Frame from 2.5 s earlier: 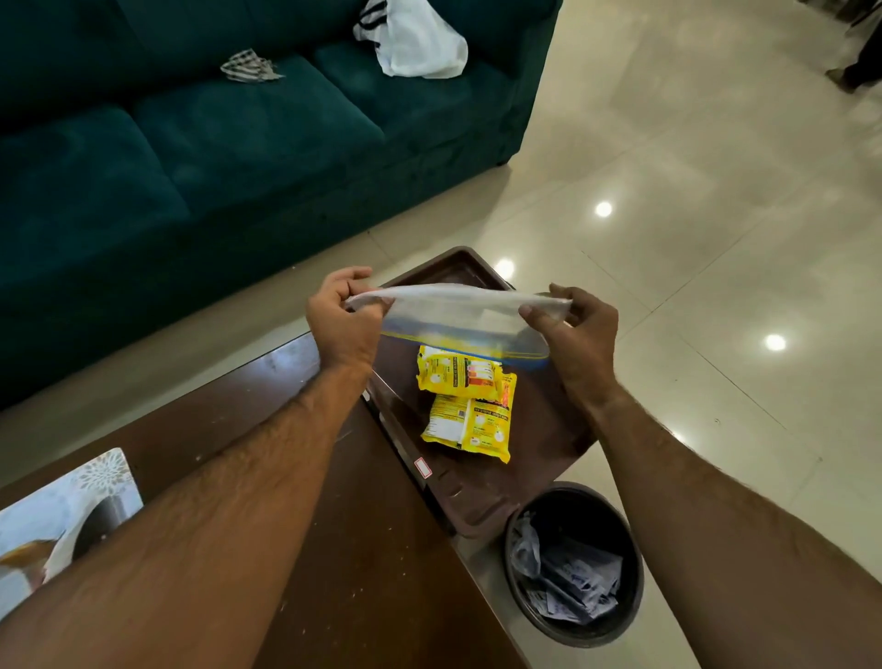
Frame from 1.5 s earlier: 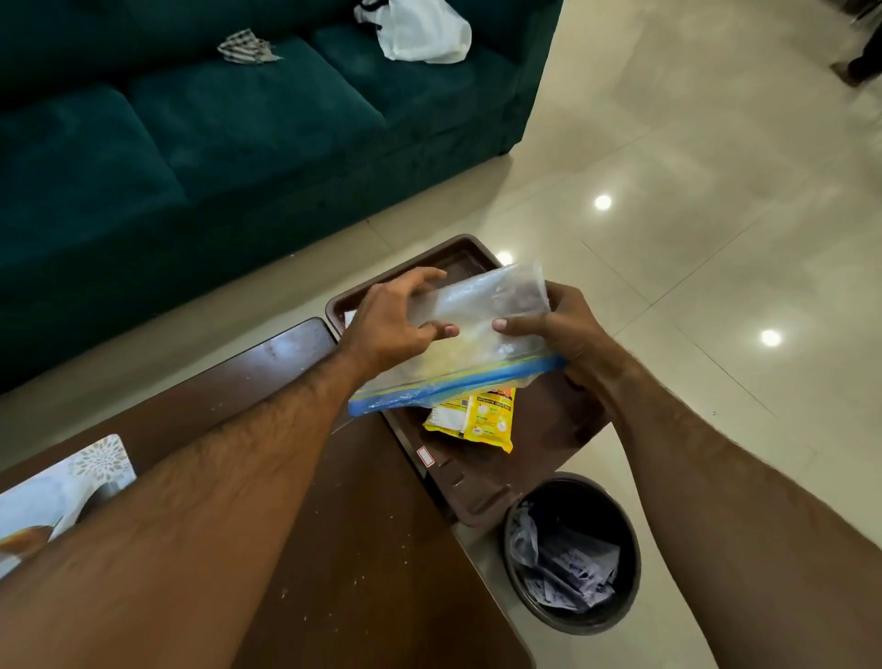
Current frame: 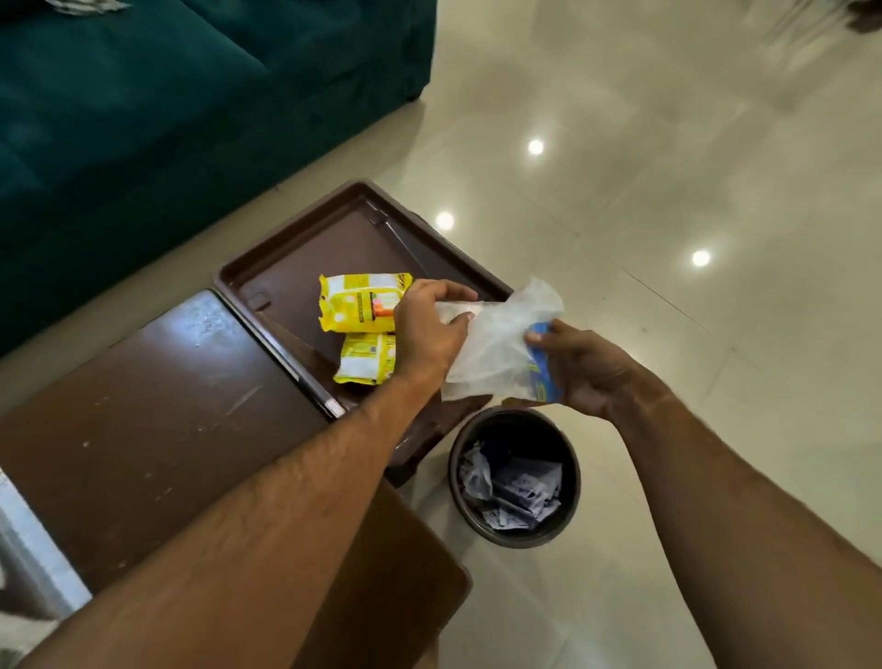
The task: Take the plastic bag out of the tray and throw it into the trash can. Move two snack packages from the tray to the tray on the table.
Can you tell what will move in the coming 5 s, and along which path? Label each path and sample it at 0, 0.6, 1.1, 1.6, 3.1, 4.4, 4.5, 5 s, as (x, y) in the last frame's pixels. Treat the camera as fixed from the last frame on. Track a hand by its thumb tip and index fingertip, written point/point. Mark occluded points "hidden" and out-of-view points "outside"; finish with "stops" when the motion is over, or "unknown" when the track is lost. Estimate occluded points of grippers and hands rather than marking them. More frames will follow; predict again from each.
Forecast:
clear zip bag with blue seal: (499, 345) (593, 412) (542, 442) (521, 450) (461, 457) stops
yellow soya chunks packet: (364, 302) (364, 302) (364, 302) (364, 302) (370, 296) (321, 291) (328, 306) (349, 316)
yellow soya chunks packet: (367, 357) (367, 357) (367, 357) (367, 357) (399, 354) (396, 266) (391, 292) (433, 323)
left hand: (468, 322)/(474, 303) (573, 417)/(569, 397) (534, 468)/(519, 436) (522, 472)/(500, 426) (365, 317)/(364, 273) (272, 290)/(273, 274) (279, 300)/(289, 285) (350, 306)/(317, 305)
right hand: (524, 342)/(504, 325) (617, 392)/(577, 382) (541, 456)/(566, 437) (524, 463)/(542, 439) (402, 327)/(419, 288) (415, 286)/(407, 259) (413, 289)/(400, 270) (453, 288)/(474, 284)

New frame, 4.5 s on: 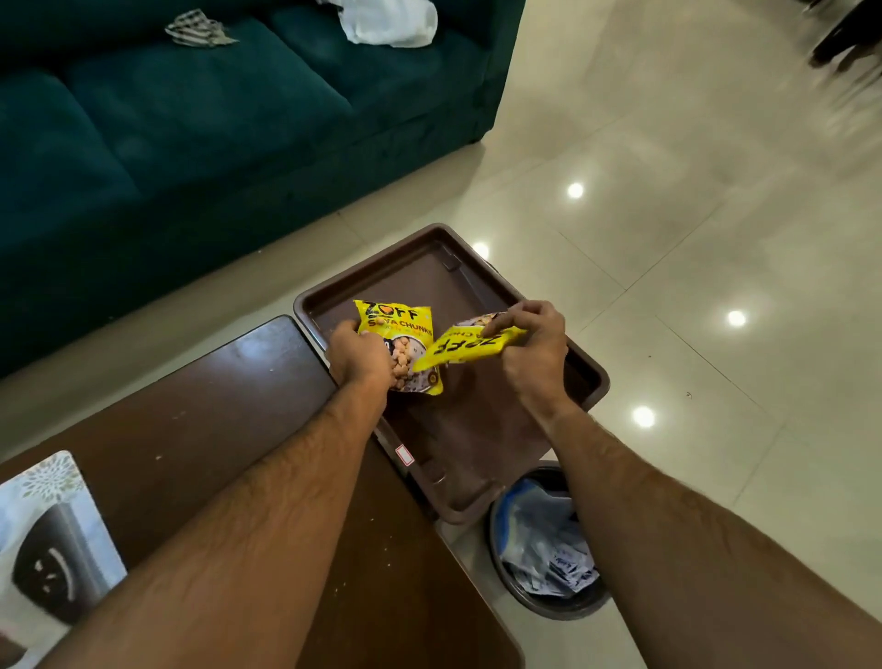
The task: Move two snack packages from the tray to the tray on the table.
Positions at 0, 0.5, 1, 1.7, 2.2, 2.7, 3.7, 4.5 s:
yellow soya chunks packet: (400, 346) (418, 358) (417, 360) (428, 362) (427, 368) (399, 351) outside outside
yellow soya chunks packet: (469, 343) (498, 375) (495, 363) (480, 394) (477, 385) (490, 349) (116, 433) outside
left hand: (360, 339)/(368, 324) (425, 351)/(391, 345) (418, 352)/(390, 337) (418, 350)/(401, 338) (420, 343)/(395, 344) (381, 329)/(365, 332) outside outside
right hand: (494, 346)/(488, 327) (528, 346)/(546, 343) (525, 372)/(519, 317) (516, 362)/(542, 353) (479, 381)/(526, 393) (484, 358)/(494, 346) (35, 497)/(114, 421) outside

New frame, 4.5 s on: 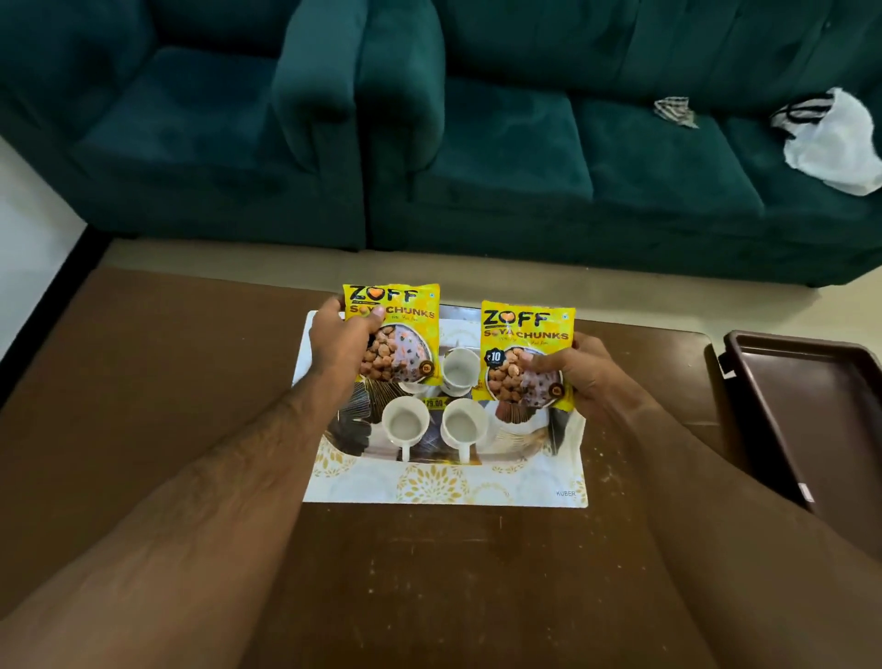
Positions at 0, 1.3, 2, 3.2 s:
yellow soya chunks packet: (393, 334) (341, 392) (357, 389) (362, 389)
yellow soya chunks packet: (525, 356) (509, 389) stops
left hand: (378, 309)/(369, 308) (326, 368)/(319, 364) (349, 374)/(317, 343) (363, 399)/(353, 359)
right hand: (520, 374)/(530, 347) (533, 385)/(532, 374) (521, 400)/(530, 365) (490, 402)/(508, 373)

